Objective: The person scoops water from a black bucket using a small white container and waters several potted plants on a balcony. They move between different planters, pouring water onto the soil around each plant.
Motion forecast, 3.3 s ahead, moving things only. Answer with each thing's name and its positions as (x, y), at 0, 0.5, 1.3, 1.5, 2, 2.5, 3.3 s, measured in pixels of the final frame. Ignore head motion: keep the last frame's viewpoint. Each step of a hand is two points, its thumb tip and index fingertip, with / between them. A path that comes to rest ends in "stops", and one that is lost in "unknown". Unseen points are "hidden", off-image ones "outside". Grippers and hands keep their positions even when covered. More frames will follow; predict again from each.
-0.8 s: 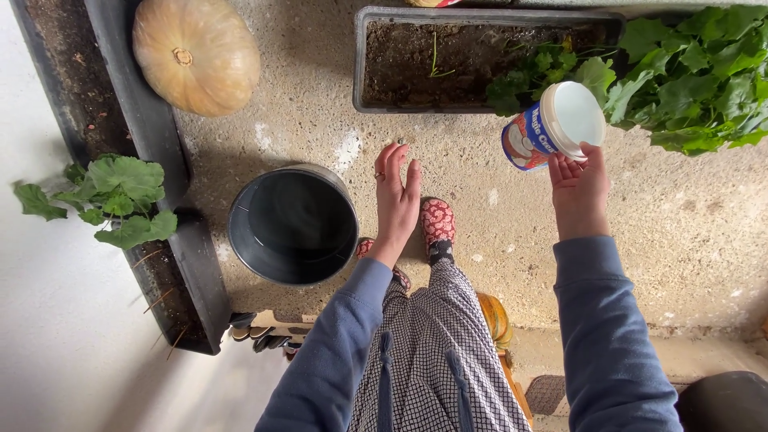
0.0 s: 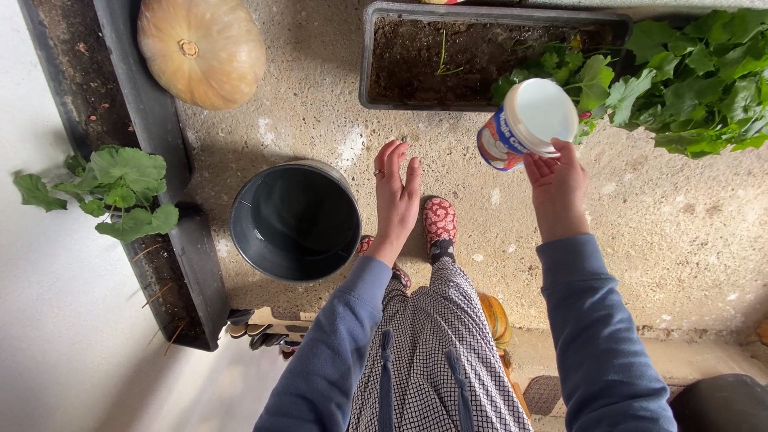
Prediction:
small white container with blue and red label: (528, 125) (466, 125) (392, 132) (390, 136) (428, 136) (499, 133) (571, 134)
left hand: (415, 160)/(409, 144) (401, 168)/(395, 152) (369, 177)/(363, 163) (368, 179)/(363, 164) (378, 176)/(373, 163) (392, 174)/(387, 160) (398, 180)/(397, 165)
right hand: (554, 136)/(551, 147) (487, 129)/(490, 137) (410, 136)/(417, 143) (408, 138)/(415, 146) (447, 140)/(453, 146) (522, 142)/(523, 146) (603, 142)/(605, 147)

